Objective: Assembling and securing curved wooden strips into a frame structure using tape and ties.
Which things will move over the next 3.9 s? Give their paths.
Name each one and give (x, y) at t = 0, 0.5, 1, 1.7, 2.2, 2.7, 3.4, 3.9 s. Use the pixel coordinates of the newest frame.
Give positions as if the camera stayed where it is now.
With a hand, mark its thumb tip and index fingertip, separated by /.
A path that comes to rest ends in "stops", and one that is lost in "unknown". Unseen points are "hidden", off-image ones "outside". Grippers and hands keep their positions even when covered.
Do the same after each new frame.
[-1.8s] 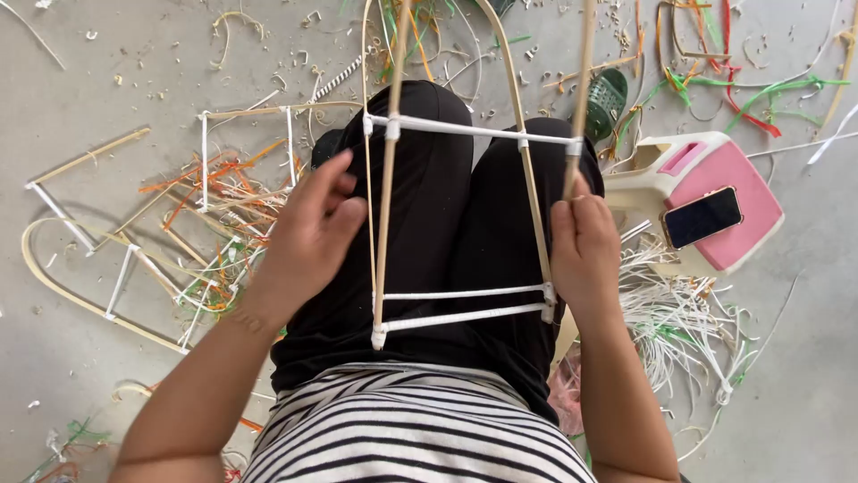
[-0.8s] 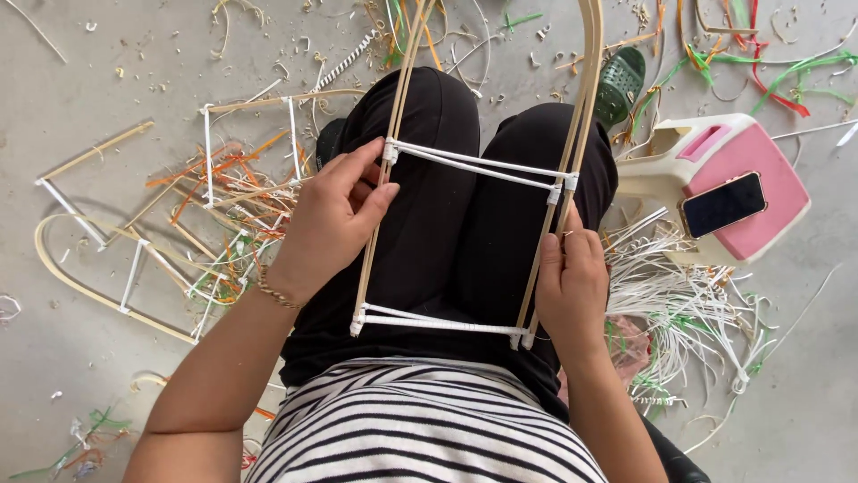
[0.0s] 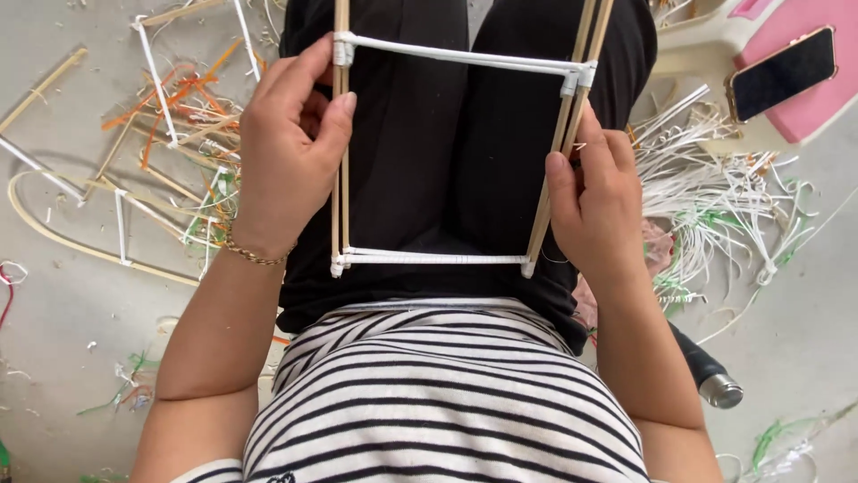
stacked arched wooden frames with white crossbars: (463, 74) (469, 69) (458, 73) (450, 86) (450, 88) (450, 100) (444, 142) (434, 81)
left hand: (349, 99)/(339, 38) (356, 102)/(332, 38) (345, 110)/(330, 51) (339, 113)/(329, 62) (359, 125)/(326, 66) outside outside outside
right hand: (556, 156)/(580, 97) (563, 155)/(575, 98) (551, 157)/(574, 96) (548, 149)/(565, 94) (539, 153)/(566, 84) outside outside (550, 64)/outside

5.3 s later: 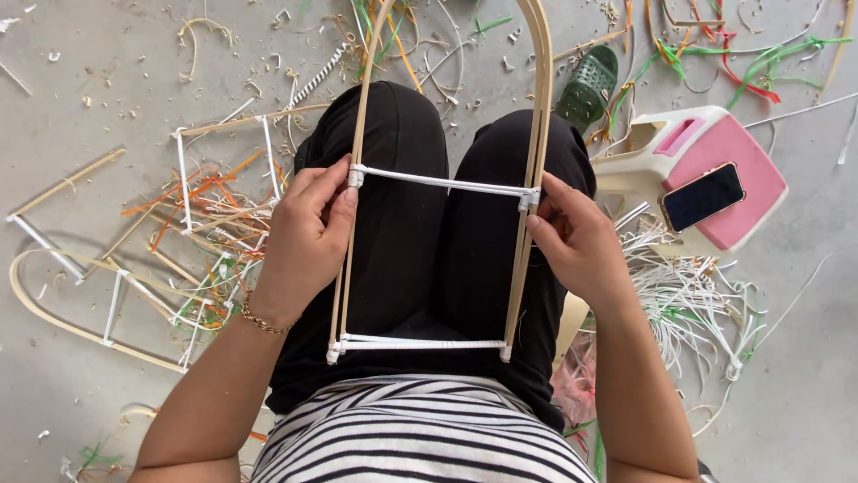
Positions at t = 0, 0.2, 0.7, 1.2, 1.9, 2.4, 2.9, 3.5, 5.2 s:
stacked arched wooden frames with white crossbars: (445, 182) (449, 183) (444, 186) (448, 185) (466, 178) (387, 205) (226, 287) (458, 200) (361, 205)
arched wooden frame with white crossbars: (113, 309) (113, 309) (113, 309) (113, 309) (113, 309) (113, 309) (113, 309) (128, 318) hidden
left hand: (354, 191)/(352, 159) (356, 192)/(355, 158) (352, 187)/(356, 161) (355, 187)/(359, 161) (341, 183)/(348, 141) (303, 162)/(318, 111) (189, 253)/(215, 221) (255, 326)/(257, 327) (229, 375)/(201, 292)
right hand: (532, 222)/(537, 173) (535, 223)/(541, 170) (537, 224)/(542, 170) (534, 226)/(539, 168) (585, 220)/(578, 167) (613, 180)/(607, 140) (444, 212)/(442, 174) (564, 174)/(568, 149) unknown

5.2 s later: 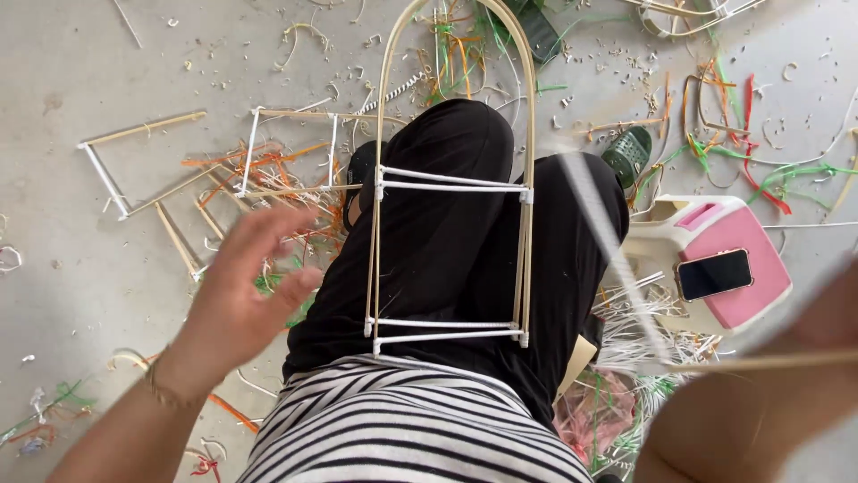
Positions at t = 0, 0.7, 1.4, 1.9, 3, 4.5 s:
stacked arched wooden frames with white crossbars: (453, 182) (453, 182) (489, 184) (497, 180) (507, 190) (554, 257)
arched wooden frame with white crossbars: hidden (148, 97) (220, 145) stops
left hand: (322, 284)/(314, 215) (157, 206)/(155, 193) (409, 216)/(405, 160) (413, 208)/(410, 156) (407, 224)/(412, 190) (427, 273)/(437, 247)

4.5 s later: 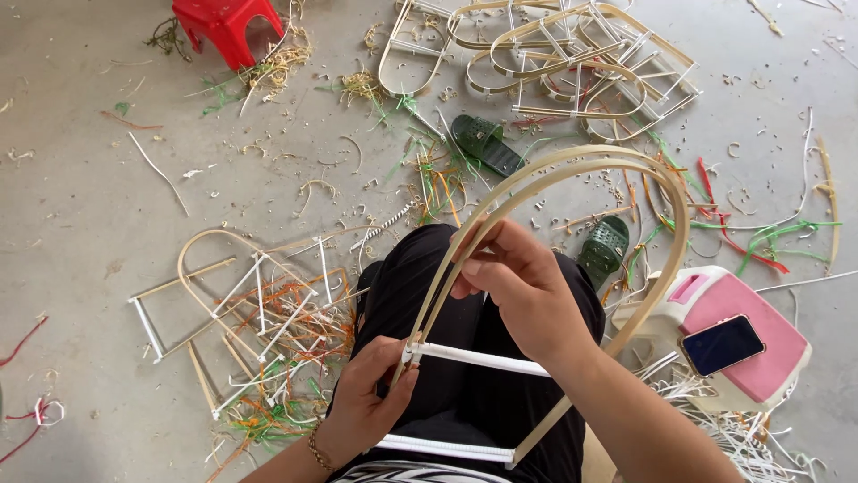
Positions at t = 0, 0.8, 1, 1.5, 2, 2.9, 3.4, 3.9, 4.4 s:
stacked arched wooden frames with white crossbars: (489, 342) (443, 316) (442, 319) (399, 332) (399, 339) (483, 306) stops
left hand: (414, 374)/(418, 348) (387, 331)/(384, 333) (388, 326)/(384, 327) (349, 331)/(343, 315) (350, 338)/(344, 322) (410, 316)/(411, 282) (409, 321)/(411, 284) (410, 320)/(411, 284) (412, 314)/(416, 279)
right hand: (472, 265)/(456, 250) (765, 344)/(725, 359) (652, 401)/(649, 389) (678, 381)/(695, 391) (685, 382)/(707, 397) (528, 384)/(555, 338) (531, 388)/(550, 341) (530, 386)/(547, 344) (534, 381)/(551, 339)

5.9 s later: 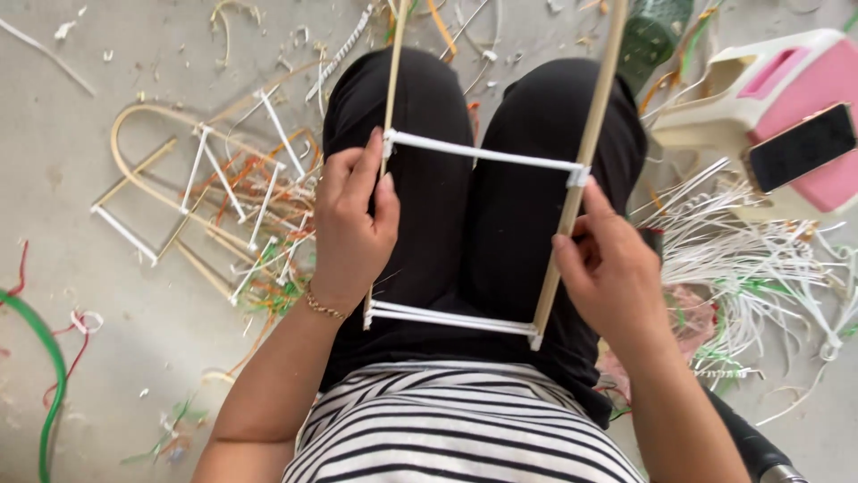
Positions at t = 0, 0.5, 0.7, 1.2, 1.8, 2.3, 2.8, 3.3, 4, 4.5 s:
stacked arched wooden frames with white crossbars: (483, 156) (477, 164) (479, 163) (486, 161) (520, 141) (490, 122) (494, 150) (466, 179) (486, 205) (486, 198)
left hand: (386, 178)/(379, 130) (382, 187)/(375, 142) (383, 187)/(375, 142) (388, 185)/(380, 141) (349, 175)/(354, 126) (381, 144)/(383, 115) (376, 162)/(373, 133) (449, 182)/(429, 29) (468, 187)/(484, 97) (454, 192)/(497, 98)
right hand: (561, 239)/(591, 175) (551, 249)/(578, 185) (551, 249)/(578, 185) (561, 251)/(565, 208) (625, 263)/(641, 202) (560, 171)/(575, 135) (541, 189)/(554, 159) (565, 186)/(681, 90) (581, 154)/(638, 168) (564, 152)/(612, 166)

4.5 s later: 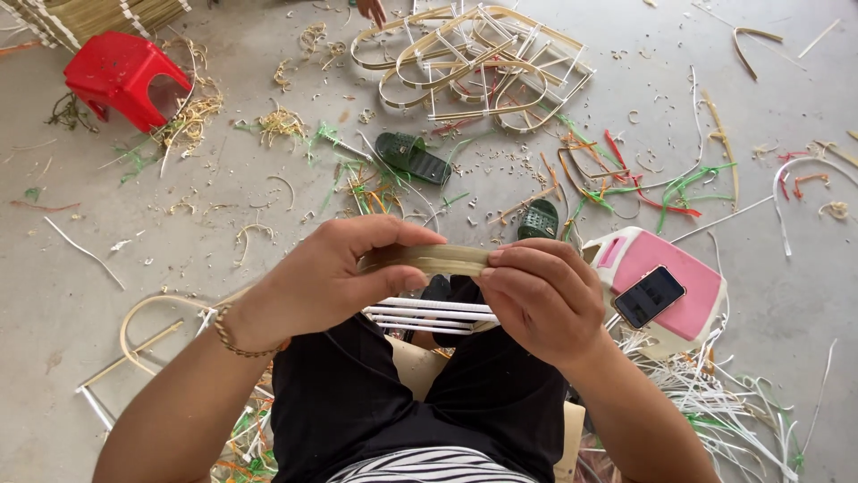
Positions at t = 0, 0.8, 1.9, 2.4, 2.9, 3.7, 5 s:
stacked arched wooden frames with white crossbars: (440, 293) (442, 300) hidden hidden (428, 341) outside hidden
thin white tie strip: hidden hidden hidden hidden hidden (423, 304) (440, 242)
left hand: (423, 287)/(440, 248) (418, 308)/(431, 268) unknown
right hand: (476, 272)/(492, 270) (465, 314)/(474, 259) (641, 367)/(634, 378) (586, 380)/(596, 387) (574, 369)/(586, 378) (455, 292)/(459, 295) (451, 231)/(453, 233)

